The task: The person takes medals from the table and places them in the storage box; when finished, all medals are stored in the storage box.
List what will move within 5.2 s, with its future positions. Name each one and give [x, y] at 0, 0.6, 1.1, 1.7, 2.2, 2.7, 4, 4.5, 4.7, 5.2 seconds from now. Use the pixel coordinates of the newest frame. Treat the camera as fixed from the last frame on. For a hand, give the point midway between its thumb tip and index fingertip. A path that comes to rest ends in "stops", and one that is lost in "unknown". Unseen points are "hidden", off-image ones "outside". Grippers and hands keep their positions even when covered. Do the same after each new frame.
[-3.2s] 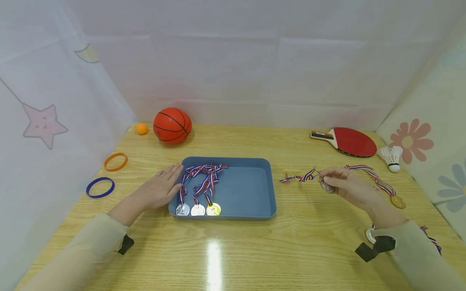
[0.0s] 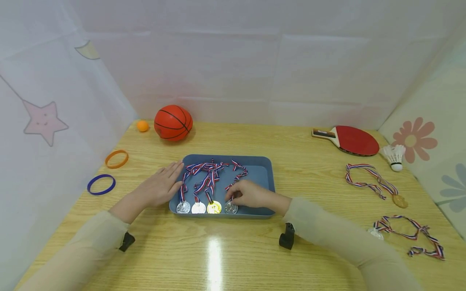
gold medal with striped ribbon: [400, 201] [400, 201] [400, 201] [400, 201] [400, 201] [400, 201] [399, 198] [399, 182] [399, 174] [399, 148]
right hand: [223, 203] [223, 201] [238, 187] [310, 166] [372, 172] [390, 189] [389, 193] unknown

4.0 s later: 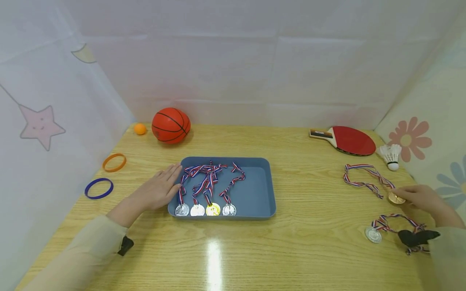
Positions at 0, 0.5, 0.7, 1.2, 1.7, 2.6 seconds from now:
gold medal with striped ribbon: [396, 197] [396, 181] [395, 174] [394, 148] [377, 134] hidden

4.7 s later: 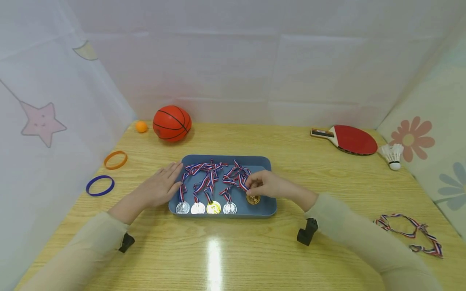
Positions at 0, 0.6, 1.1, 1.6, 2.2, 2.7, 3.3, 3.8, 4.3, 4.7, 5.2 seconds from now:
gold medal with striped ribbon: [253, 198] [248, 209] stops
silver medal with striped ribbon: hidden hidden hidden hidden hidden hidden [374, 234] [378, 233] [381, 226] [386, 224] [399, 186]
right hand: [241, 193] [237, 204] [239, 204] [237, 204] [248, 190] [300, 174] [361, 197] [366, 224] [367, 219] [371, 215] [395, 180]

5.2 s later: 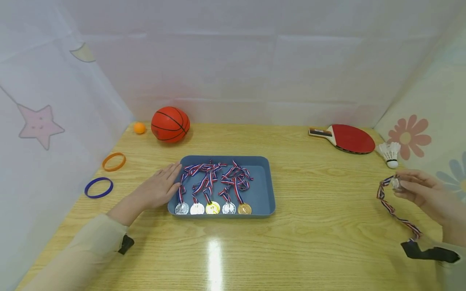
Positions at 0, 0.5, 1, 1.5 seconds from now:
silver medal with striped ribbon: [396, 184] [390, 157] [367, 137] [340, 110]
right hand: [392, 178] [388, 151] [365, 130] [340, 104]

